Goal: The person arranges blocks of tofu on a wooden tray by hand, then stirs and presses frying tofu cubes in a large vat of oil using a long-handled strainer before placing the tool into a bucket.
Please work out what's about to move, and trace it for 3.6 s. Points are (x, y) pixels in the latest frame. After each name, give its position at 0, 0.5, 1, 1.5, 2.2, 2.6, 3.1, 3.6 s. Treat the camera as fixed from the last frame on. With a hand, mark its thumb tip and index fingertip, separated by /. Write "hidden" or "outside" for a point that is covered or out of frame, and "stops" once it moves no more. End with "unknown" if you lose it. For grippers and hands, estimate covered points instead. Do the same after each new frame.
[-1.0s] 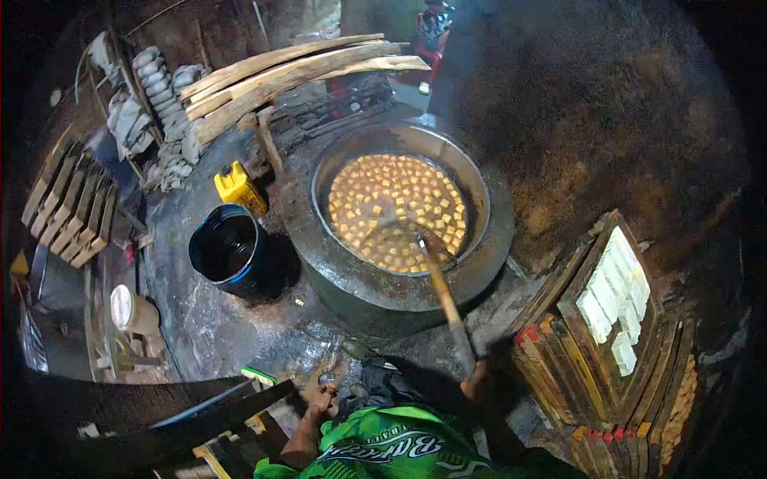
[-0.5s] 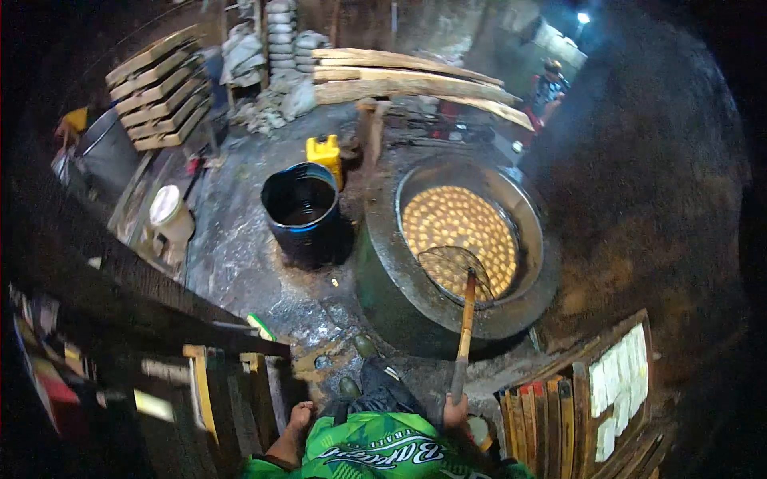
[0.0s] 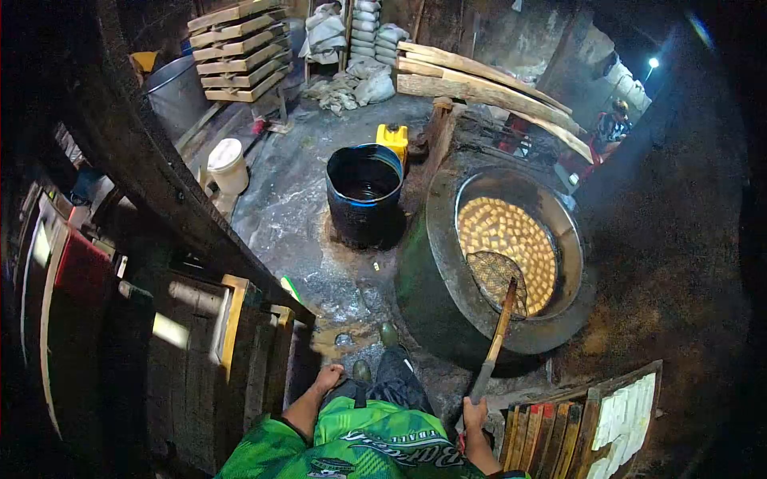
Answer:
long-handled wire strainer: (506, 311) (507, 314) (512, 322) (515, 315) (522, 310) (510, 238) (379, 178) (381, 176)
left hand: (342, 370)/(344, 373) (329, 369)/(332, 370) (332, 370)/(334, 371) (331, 366)/(332, 366) (313, 364)/(317, 363) (313, 360)/(315, 359) (317, 314)/(318, 314) (310, 274)/(310, 277)
right hand: (466, 400)/(485, 398) (465, 396)/(477, 401) (481, 401)/(489, 405) (477, 407)/(485, 407) (477, 416)/(488, 418) (492, 334)/(491, 339) (411, 241)/(408, 242) (426, 214)/(428, 221)

